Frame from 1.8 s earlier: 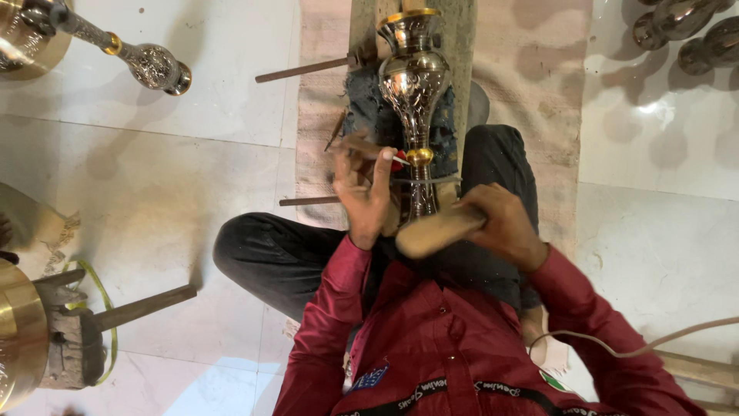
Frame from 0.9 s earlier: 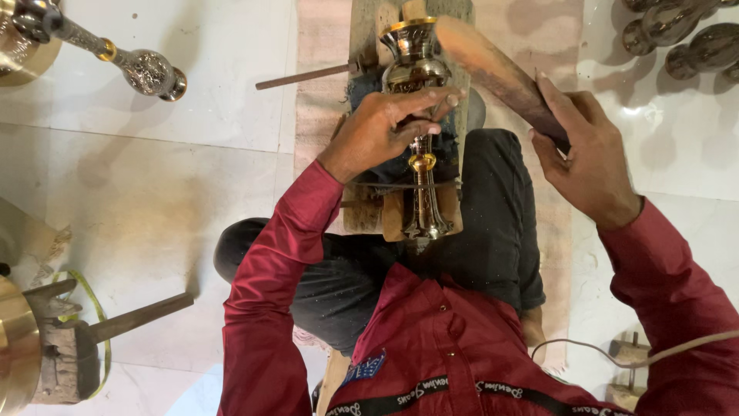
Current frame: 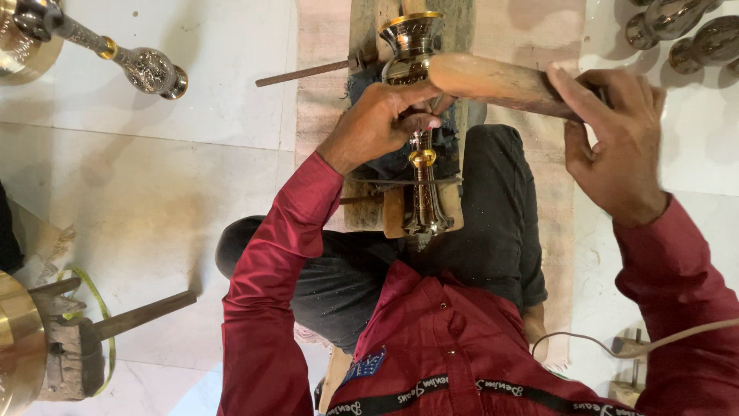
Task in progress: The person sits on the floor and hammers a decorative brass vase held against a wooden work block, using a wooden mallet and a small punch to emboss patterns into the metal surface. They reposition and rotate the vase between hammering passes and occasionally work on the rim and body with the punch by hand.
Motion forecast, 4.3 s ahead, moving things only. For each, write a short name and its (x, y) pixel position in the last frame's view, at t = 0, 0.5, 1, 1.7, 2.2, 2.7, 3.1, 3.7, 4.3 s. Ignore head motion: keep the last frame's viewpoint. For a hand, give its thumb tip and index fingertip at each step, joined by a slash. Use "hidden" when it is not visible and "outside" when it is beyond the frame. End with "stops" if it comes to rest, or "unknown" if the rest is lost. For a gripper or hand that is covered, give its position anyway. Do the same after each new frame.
wooden mallet stick: (514, 87) (503, 104) (499, 88) (516, 93) (491, 111) (484, 107) (492, 106) (568, 89) (518, 102)
small metal punch: (436, 105) (434, 92) (453, 101) (456, 100) (461, 88) (467, 101) stops
left hand: (435, 127)/(453, 82) (435, 115)/(442, 65) (444, 125)/(463, 80) (444, 121)/(472, 78) (449, 111)/(472, 60) (449, 113)/(484, 83) (446, 118)/(469, 88) (449, 120)/(460, 96) (447, 114)/(486, 78)
right hand: (573, 118)/(562, 76) (534, 143)/(535, 87) (525, 133)/(528, 81) (537, 141)/(547, 91) (512, 156)/(515, 103) (491, 161)/(501, 109) (512, 157)/(520, 105) (519, 151)/(549, 110) (528, 158)/(544, 105)

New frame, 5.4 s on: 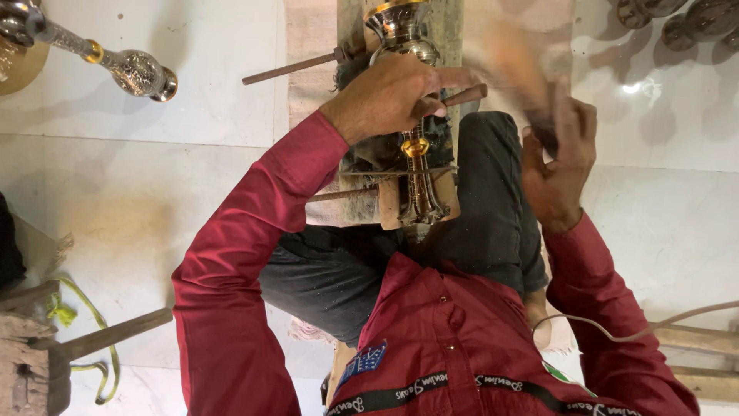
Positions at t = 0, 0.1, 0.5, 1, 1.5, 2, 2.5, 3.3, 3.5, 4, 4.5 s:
wooden mallet stick: (525, 87) (565, 77) (582, 67) (566, 75) (488, 83) (488, 55) (493, 49) (527, 47) (554, 42) (496, 46) (482, 54)
small metal punch: (458, 98) (460, 97) (456, 96) (453, 95) (432, 81) (438, 82) (440, 83) (445, 84) stops
left hand: (443, 109)/(478, 75) (442, 108)/(477, 74) (445, 110)/(477, 71) (443, 112)/(468, 71) (430, 104)/(435, 59) (438, 106)/(447, 49) (437, 104)/(449, 58) (441, 104)/(455, 57) (439, 107)/(452, 62) (441, 104)/(459, 58) (435, 102)/(459, 58)
right hand: (535, 136)/(558, 91) (534, 134)/(571, 83) (539, 135)/(566, 93) (535, 136)/(555, 88) (492, 143)/(509, 94) (504, 108)/(514, 51) (527, 103)/(529, 30) (531, 100)/(549, 34) (532, 98)/(541, 34) (529, 94)/(549, 38) (541, 101)/(536, 45)

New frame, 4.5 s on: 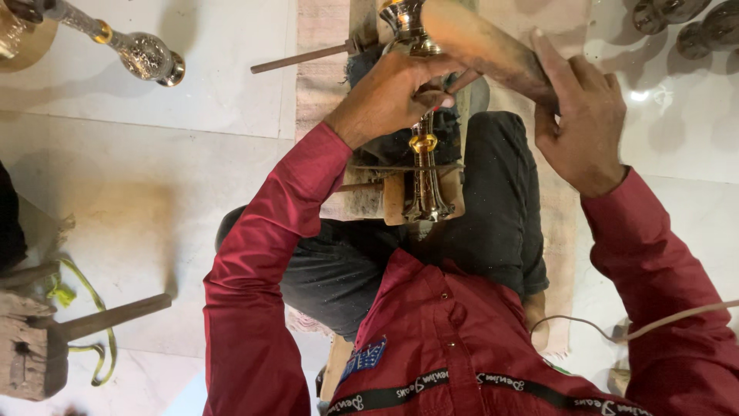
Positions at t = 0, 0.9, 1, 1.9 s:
wooden mallet stick: (494, 53) (485, 65) (482, 53) (493, 31)
small metal punch: (458, 83) (434, 82) (431, 82) (437, 80)
left hand: (444, 100)/(471, 56) (433, 104)/(441, 52) (435, 105)/(440, 55) (432, 102)/(437, 57)
right hand: (551, 104)/(550, 46) (518, 116)/(535, 51) (527, 108)/(531, 47) (541, 78)/(516, 20)

